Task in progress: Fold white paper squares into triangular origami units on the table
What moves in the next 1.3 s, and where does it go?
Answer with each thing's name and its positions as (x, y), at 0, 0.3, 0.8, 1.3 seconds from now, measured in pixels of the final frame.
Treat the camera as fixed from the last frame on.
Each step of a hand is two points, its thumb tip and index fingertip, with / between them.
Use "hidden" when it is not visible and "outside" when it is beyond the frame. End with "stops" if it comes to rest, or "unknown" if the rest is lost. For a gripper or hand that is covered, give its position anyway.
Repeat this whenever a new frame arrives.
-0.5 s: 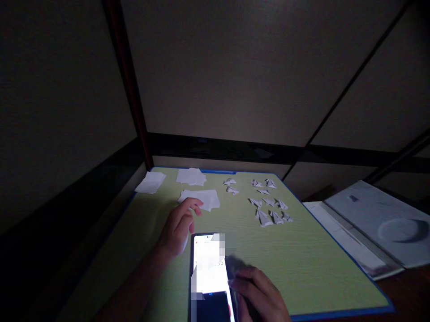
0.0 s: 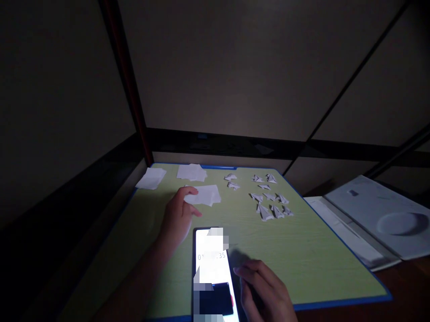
left hand: (187, 204)/(197, 194) (189, 204)/(199, 195) (194, 205)/(201, 194) (202, 200)/(205, 198)
right hand: (248, 285)/(235, 273) (247, 289)/(236, 277) (250, 305)/(230, 293) (246, 302)/(235, 291)

